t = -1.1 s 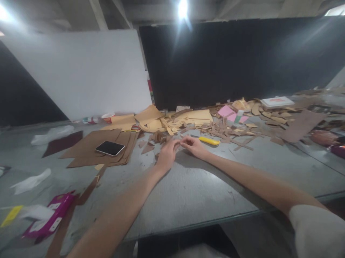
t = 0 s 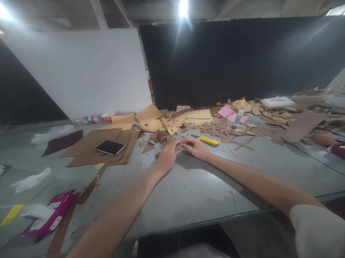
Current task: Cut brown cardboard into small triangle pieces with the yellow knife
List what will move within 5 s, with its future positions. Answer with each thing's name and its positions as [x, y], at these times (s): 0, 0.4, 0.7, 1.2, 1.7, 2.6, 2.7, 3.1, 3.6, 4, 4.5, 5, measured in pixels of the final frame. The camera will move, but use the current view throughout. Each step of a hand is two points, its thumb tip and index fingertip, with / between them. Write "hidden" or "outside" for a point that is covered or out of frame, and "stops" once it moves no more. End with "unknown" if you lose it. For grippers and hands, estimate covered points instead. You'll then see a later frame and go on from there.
small brown cardboard piece: [180, 145] [179, 146] [180, 145] [179, 142] [180, 141] [179, 143] [179, 143] [181, 144] [186, 142] stops
left hand: [180, 146]/[181, 143] [179, 145]/[181, 142] [179, 145]/[181, 142] [176, 144]/[179, 138] [178, 145]/[180, 137] [179, 146]/[180, 142] [179, 146]/[181, 143] [179, 146]/[183, 139] [169, 145]/[170, 136] [171, 148]/[174, 140] [174, 148]/[178, 143] [177, 147]/[178, 144]
right hand: [181, 144]/[179, 146] [180, 145]/[180, 146] [180, 146]/[181, 148] [180, 144]/[182, 140] [183, 142]/[180, 142] [181, 142]/[180, 143] [181, 142]/[180, 143] [181, 140]/[182, 145] [191, 135]/[191, 128] [188, 136]/[187, 132] stops

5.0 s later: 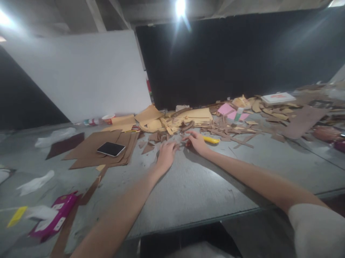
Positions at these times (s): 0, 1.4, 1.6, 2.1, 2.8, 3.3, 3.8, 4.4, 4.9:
small brown cardboard piece: [184, 143] [181, 144] [179, 144] [178, 147] [178, 147] [178, 147] [177, 149] stops
right hand: [187, 138]/[185, 133] [182, 139]/[180, 140] [180, 143]/[178, 142] [179, 143]/[179, 143] [182, 141]/[181, 141] [181, 142]/[181, 145] [180, 144]/[180, 148] stops

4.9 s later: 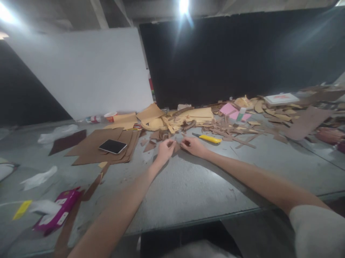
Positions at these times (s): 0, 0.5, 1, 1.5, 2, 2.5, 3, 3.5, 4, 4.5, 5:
small brown cardboard piece: [176, 148] [176, 148] [170, 146] [177, 144] [177, 145] [177, 144] [177, 144] [177, 144] [179, 145] [181, 147] [182, 144]
left hand: [177, 142]/[176, 145] [175, 141]/[175, 144] [166, 137]/[167, 139] [177, 140]/[173, 142] [178, 140]/[176, 143] [182, 145]/[180, 143] [183, 146]/[181, 145] [182, 146]/[181, 147] [180, 145]/[180, 150] [181, 145]/[181, 151] [179, 147]/[181, 143]

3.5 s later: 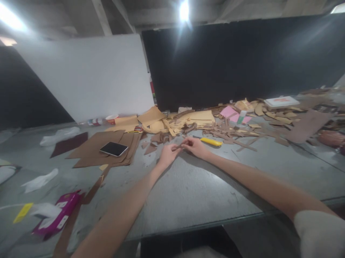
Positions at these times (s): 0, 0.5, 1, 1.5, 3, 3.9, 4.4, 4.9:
right hand: [182, 146]/[182, 146] [182, 145]/[183, 145] [181, 145]/[186, 152] [184, 145]/[184, 148] [185, 146]/[183, 145] [185, 147]/[184, 146] stops

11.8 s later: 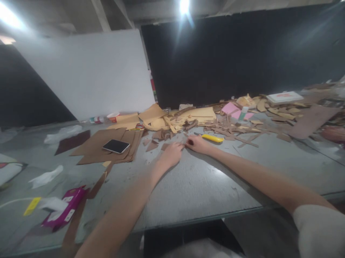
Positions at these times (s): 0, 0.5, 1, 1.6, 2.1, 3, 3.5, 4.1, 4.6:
left hand: [180, 151]/[187, 149] [182, 151]/[186, 150] [179, 150]/[185, 150] [181, 151]/[185, 151] [182, 151]/[185, 152] [182, 148]/[182, 150] [183, 147]/[185, 147] [181, 149]/[188, 147] [181, 147]/[181, 139]
right hand: [186, 144]/[189, 145] [187, 142]/[192, 149] [188, 144]/[194, 150] [187, 144]/[194, 150] [188, 144]/[196, 150] [184, 149]/[186, 149] [185, 144]/[188, 145] [186, 141]/[189, 143] [192, 133]/[193, 136]

